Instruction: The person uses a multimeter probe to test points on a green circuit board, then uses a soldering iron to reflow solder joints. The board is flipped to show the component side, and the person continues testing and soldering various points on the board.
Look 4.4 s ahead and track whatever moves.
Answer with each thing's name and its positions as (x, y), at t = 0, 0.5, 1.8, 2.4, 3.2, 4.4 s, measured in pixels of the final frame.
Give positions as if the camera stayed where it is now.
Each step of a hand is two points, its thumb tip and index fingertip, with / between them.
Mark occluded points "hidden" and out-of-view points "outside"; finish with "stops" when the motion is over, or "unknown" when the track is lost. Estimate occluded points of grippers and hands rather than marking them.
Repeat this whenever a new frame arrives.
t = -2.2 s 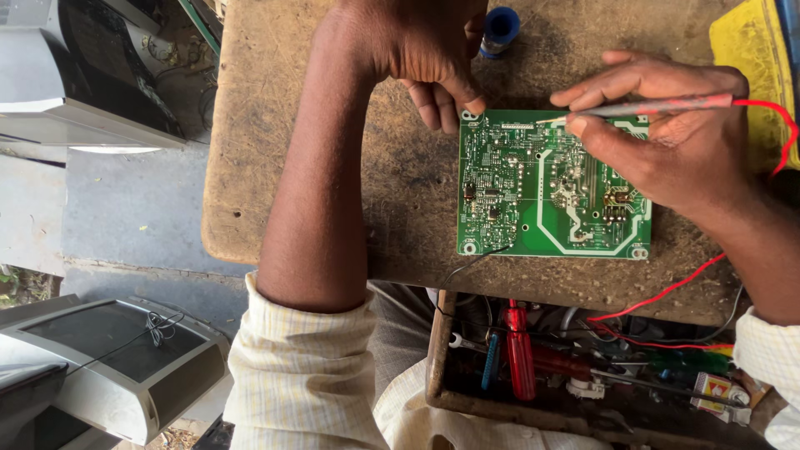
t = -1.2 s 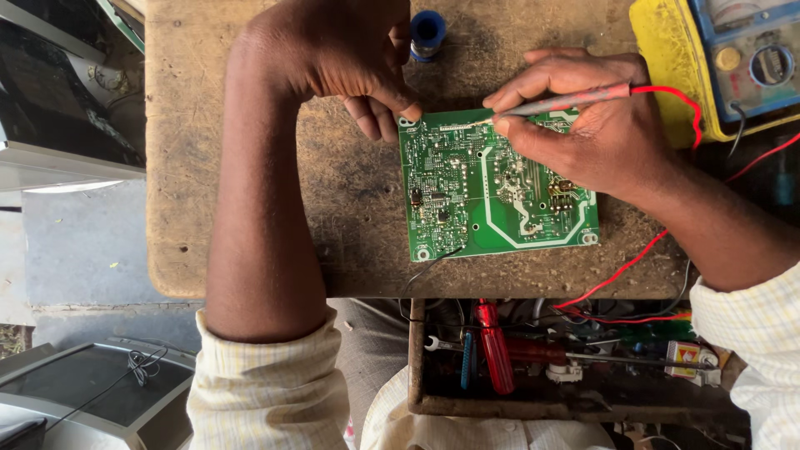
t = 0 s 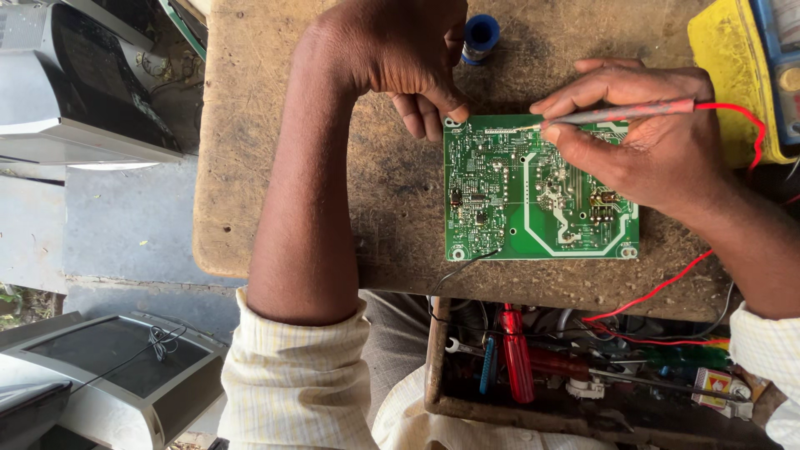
red multimeter probe: (615, 114) (609, 115) (608, 117) (605, 117) (604, 116) (599, 121)

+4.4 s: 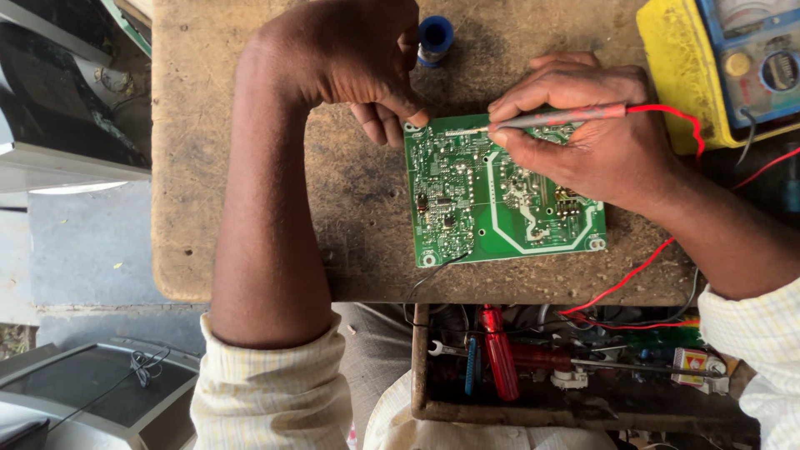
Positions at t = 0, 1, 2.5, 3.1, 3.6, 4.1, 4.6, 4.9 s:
red multimeter probe: (552, 119) (538, 121) (534, 125) (533, 125) (533, 125) (533, 125) (575, 104) (571, 107)
right hand: (490, 137)/(500, 120) (490, 144)/(490, 124) (484, 147)/(483, 124) (484, 145)/(482, 121) (483, 148)/(477, 126) (488, 147)/(487, 125) (513, 119)/(510, 110) (504, 123)/(506, 115)

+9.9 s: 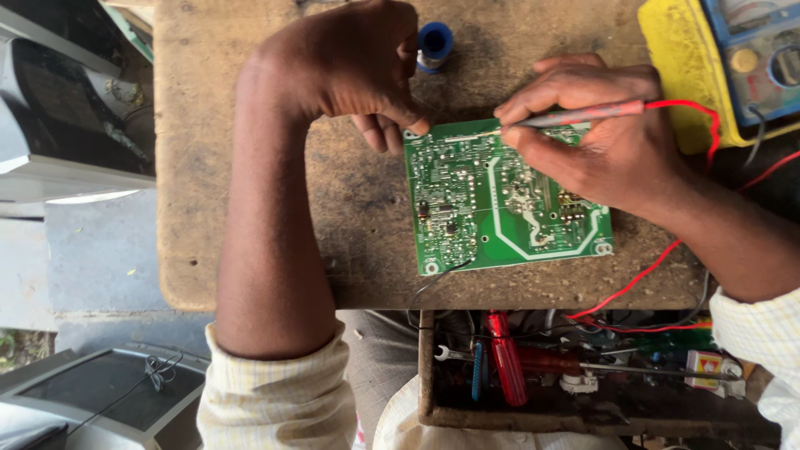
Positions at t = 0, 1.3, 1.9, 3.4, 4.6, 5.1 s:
red multimeter probe: (570, 116) (578, 106) (598, 106) (659, 77) hidden hidden
left hand: (423, 118)/(396, 87) (420, 122)/(400, 88) (421, 118)/(408, 65) (419, 127)/(406, 84) (477, 149)/(463, 123) (477, 143)/(471, 125)
right hand: (507, 134)/(510, 122) (511, 113)/(511, 110) (533, 93)/(541, 84) (576, 67)/(576, 66) (634, 18)/(605, 17) outside/(799, 259)

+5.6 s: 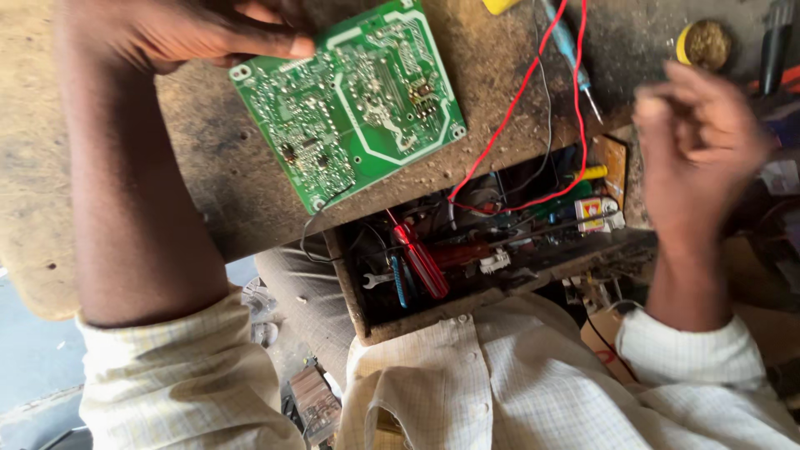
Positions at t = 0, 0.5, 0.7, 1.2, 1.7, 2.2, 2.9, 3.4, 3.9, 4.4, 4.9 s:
green circuit board: (350, 105) (349, 109) (355, 110) (352, 116) (350, 116) (347, 112) (370, 121) (367, 120) (370, 122) (373, 123) (363, 124)
blue-handled soldering iron: (564, 41) (564, 41) (564, 41) (614, 51) outside outside (588, 85) (480, 34) (448, 37) (449, 36) outside
left hand: (305, 48)/(309, 42) (306, 54)/(307, 50) (313, 54)/(313, 48) (313, 59)/(311, 55) (314, 56)/(310, 69) (319, 52)/(310, 57) (329, 56)/(298, 69) (316, 60)/(290, 68) (322, 60)/(302, 65) (324, 62)/(307, 62) (325, 52)/(321, 50)

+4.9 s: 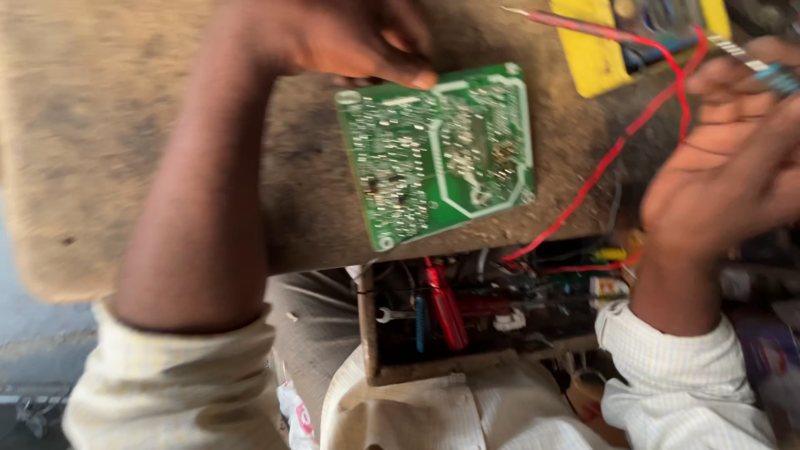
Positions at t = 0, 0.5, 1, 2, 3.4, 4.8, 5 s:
blue-handled soldering iron: (778, 79) outside outside (779, 138) (567, 98) (578, 108) (575, 107)
left hand: (433, 82)/(421, 76) (427, 74)/(403, 80) (425, 72)/(411, 76) (442, 88)/(432, 81) (439, 95)/(419, 92) stops
right hand: (751, 107)/(733, 89) outside outside (799, 189)/(773, 153) (526, 109)/(553, 86) (536, 121)/(561, 100) (536, 122)/(562, 103)

